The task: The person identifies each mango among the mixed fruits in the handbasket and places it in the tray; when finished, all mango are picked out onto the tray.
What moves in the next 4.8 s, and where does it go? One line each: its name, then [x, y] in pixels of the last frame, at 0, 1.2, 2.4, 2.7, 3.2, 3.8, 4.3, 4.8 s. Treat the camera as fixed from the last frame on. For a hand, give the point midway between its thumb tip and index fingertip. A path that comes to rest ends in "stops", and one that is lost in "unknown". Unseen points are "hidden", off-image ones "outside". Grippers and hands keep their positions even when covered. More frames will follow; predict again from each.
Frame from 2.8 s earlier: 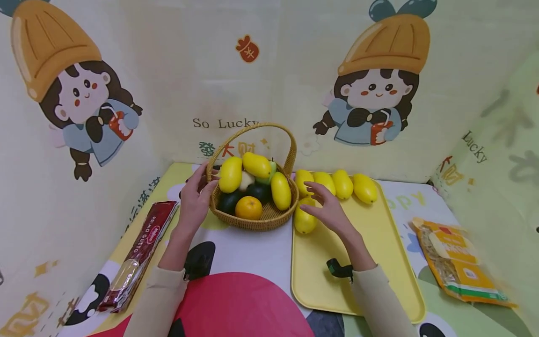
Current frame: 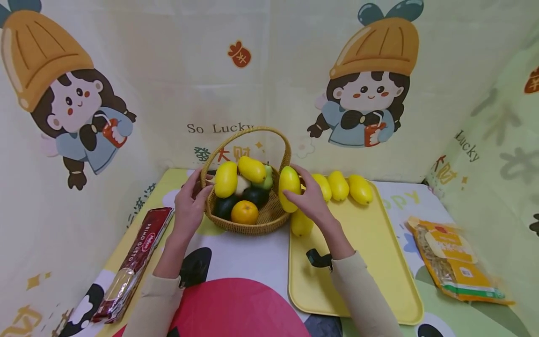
yellow mango: [289, 188] [327, 215] stops
right hand: [286, 178] [328, 202] [328, 209] [330, 208] [325, 197] [290, 185] [268, 174] [254, 168]

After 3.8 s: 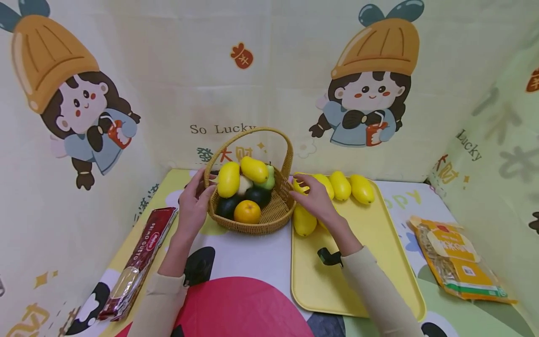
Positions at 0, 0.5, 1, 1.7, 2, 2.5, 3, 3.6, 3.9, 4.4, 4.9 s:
yellow mango: [254, 169] [254, 169] [253, 168] [251, 169] [251, 171] [257, 175] [267, 179] [293, 188] [313, 191] [342, 198] [350, 214]
right hand: [292, 185] [269, 174] [255, 168] [251, 168] [253, 169] [258, 174] [269, 180] [295, 190] [316, 195] [346, 200] [355, 215]

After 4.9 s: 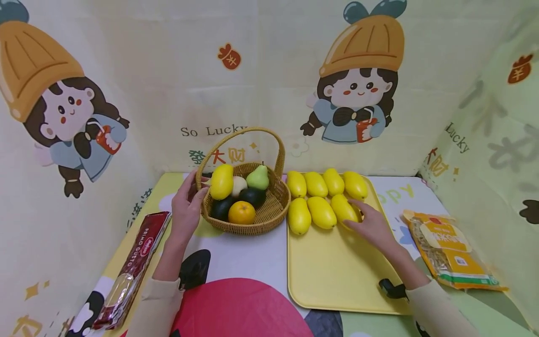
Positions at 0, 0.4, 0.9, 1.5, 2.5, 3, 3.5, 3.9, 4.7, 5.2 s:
right hand: [348, 212] [346, 212] [353, 208] [341, 201] [286, 188] [256, 183] [231, 181] [220, 179] stops

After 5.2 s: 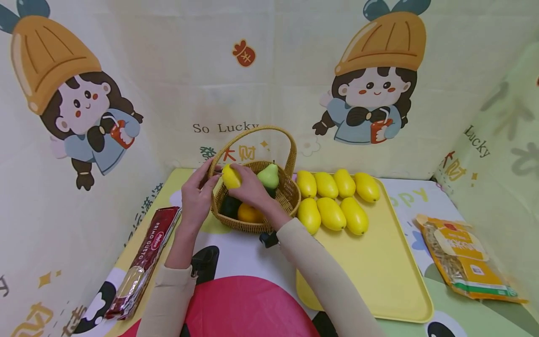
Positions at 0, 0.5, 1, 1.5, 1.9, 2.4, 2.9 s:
yellow mango: [232, 178] [244, 176] [260, 177] [275, 183] [292, 185] [324, 187] [367, 194]
right hand: [228, 178] [239, 175] [257, 178] [272, 185] [289, 187] [323, 188] [368, 193]

